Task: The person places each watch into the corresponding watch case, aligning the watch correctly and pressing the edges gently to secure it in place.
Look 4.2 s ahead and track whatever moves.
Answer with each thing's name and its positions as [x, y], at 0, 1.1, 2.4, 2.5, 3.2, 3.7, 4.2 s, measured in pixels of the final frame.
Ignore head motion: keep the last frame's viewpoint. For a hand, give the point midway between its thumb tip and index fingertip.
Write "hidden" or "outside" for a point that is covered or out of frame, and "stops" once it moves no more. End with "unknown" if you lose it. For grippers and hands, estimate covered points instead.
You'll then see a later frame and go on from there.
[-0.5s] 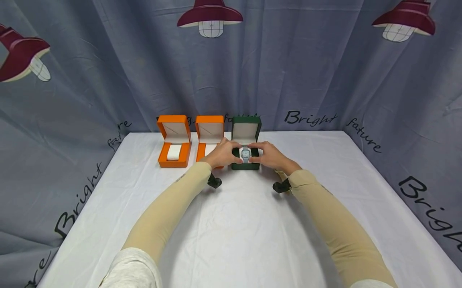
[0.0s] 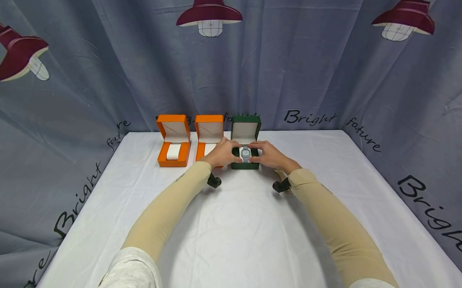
left hand: [249, 154] [246, 121] [245, 118] [245, 118] [245, 129] [245, 141] [244, 153]
right hand: [253, 152] [266, 126] [263, 117] [263, 118] [264, 128] [264, 141] [263, 152]

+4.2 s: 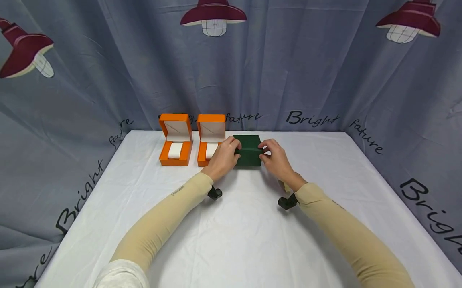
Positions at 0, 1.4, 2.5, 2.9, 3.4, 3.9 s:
dark green watch box: [248, 151] [275, 148] stops
left hand: [246, 153] [273, 148] [231, 145] [209, 146] [204, 152] [210, 152]
right hand: [265, 152] [293, 151] [260, 150] [239, 154] [228, 156] [234, 157]

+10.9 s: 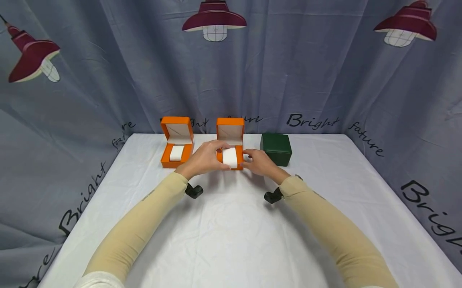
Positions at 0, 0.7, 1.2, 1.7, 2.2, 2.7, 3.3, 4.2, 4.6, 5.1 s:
white watch cushion: [230, 158] [231, 160] [234, 161] [237, 163] [239, 163] [241, 165] [241, 165] [243, 165] [246, 166] [247, 167]
cream wristwatch: hidden [284, 182] [284, 182] [284, 182] [282, 176] [280, 174] [274, 170] [263, 169] [259, 166] [258, 165]
left hand: [237, 158] [240, 159] [241, 162] [245, 164] [247, 165] [248, 166] [248, 167] [250, 166] [254, 167] [255, 167]
right hand: [247, 158] [259, 162] [274, 165] [285, 170] [285, 173] [286, 171] [281, 165] [269, 163] [264, 160] [261, 160]

